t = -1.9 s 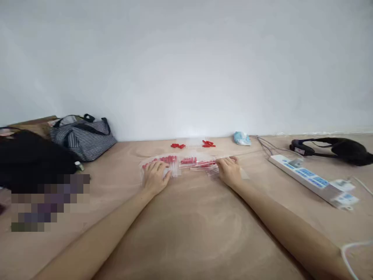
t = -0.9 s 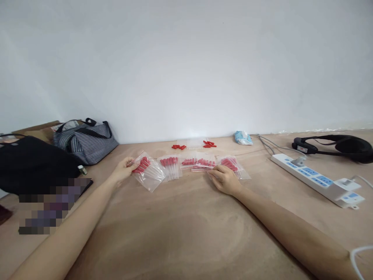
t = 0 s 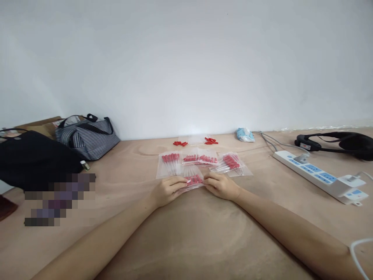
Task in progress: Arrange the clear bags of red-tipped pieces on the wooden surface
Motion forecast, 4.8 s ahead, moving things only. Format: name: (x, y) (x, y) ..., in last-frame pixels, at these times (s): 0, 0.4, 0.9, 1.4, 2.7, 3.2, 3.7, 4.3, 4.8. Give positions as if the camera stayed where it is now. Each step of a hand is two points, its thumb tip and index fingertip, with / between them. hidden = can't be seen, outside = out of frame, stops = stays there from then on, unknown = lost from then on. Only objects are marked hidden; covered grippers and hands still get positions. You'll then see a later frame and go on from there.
clear bag of red-tipped pieces: (191, 178) (192, 179) (192, 177) (192, 176) (192, 174) (192, 174) (191, 175) (193, 156) (189, 155)
left hand: (185, 190)/(188, 187) (182, 190)/(185, 190) (187, 186)/(189, 186) (192, 186)/(196, 186) (186, 183)/(190, 182) (182, 183)/(186, 184) (184, 187)/(187, 185) (166, 157)/(164, 152) (167, 161)/(155, 151)
right hand: (206, 184)/(204, 185) (208, 183)/(206, 184) (205, 182)/(205, 183) (200, 184)/(198, 185) (194, 181)/(192, 181) (206, 175)/(205, 177) (202, 181)/(199, 179) (203, 157)/(203, 157) (197, 161)/(195, 160)

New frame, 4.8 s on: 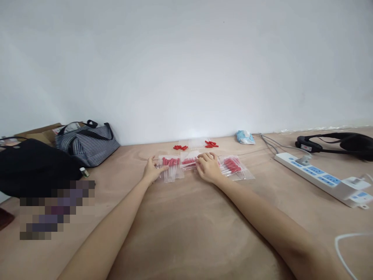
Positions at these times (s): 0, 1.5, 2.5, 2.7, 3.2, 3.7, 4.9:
clear bag of red-tipped pieces: (171, 168) (192, 190) (189, 184) (188, 184) (188, 185) (189, 186) (189, 158)
left hand: (168, 166)/(156, 156) (191, 215)/(197, 186) (182, 197)/(185, 198) (182, 197)/(185, 197) (183, 199)/(187, 198) (181, 199)/(184, 199) unknown
right hand: (198, 165)/(197, 165) (207, 192)/(204, 192) (202, 190)/(203, 190) (190, 194)/(190, 194) (192, 193)/(195, 195) (202, 189)/(208, 190) (203, 156)/(205, 158)

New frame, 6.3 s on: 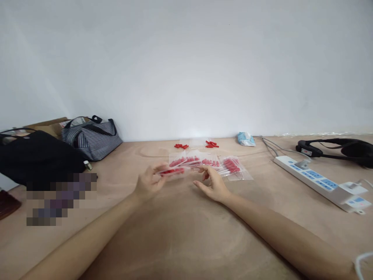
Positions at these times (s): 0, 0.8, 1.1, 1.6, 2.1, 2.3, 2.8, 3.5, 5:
clear bag of red-tipped pieces: (172, 170) (192, 183) (192, 183) (192, 182) (188, 182) (188, 180) (187, 180) (191, 180) (191, 177)
left hand: (167, 174)/(164, 165) (181, 195)/(184, 197) (182, 194)/(183, 197) (180, 192)/(182, 193) (183, 190)/(185, 192) (183, 190)/(188, 189) (184, 190)/(187, 190) (189, 190)/(191, 188) (184, 186)/(189, 185)
right hand: (197, 183)/(198, 170) (208, 191)/(209, 194) (209, 189)/(210, 194) (210, 189)/(205, 191) (191, 189)/(191, 191) (189, 188)/(189, 190) (189, 188)/(191, 190) (200, 187)/(200, 188) (199, 183)/(198, 184)

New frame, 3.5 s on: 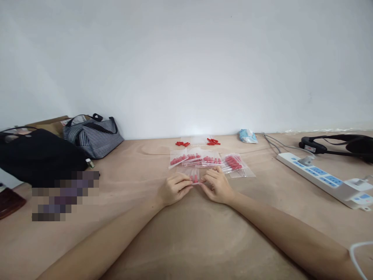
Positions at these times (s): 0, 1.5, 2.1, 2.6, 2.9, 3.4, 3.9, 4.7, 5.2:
clear bag of red-tipped pieces: (193, 177) (192, 174) (192, 175) (191, 174) (189, 176) (191, 179) (191, 179) (160, 158) (168, 158)
left hand: (190, 187)/(193, 185) (185, 183)/(190, 182) (189, 183)/(191, 184) (181, 183)/(184, 182) (183, 184)/(186, 184) (182, 188)/(188, 188) (183, 189)/(185, 186) (155, 168)/(157, 163) (160, 166)/(163, 162)
right hand: (201, 184)/(202, 185) (201, 180)/(199, 181) (198, 182)/(194, 181) (204, 179)/(202, 180) (193, 182)/(191, 183) (202, 183)/(202, 184) (202, 184)/(208, 186) (236, 155)/(240, 158) (234, 154)/(238, 158)

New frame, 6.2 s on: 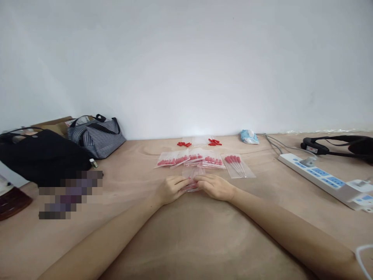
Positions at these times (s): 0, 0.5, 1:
right hand: (202, 188)/(197, 188) (211, 184)/(209, 184) (215, 181)/(212, 184)

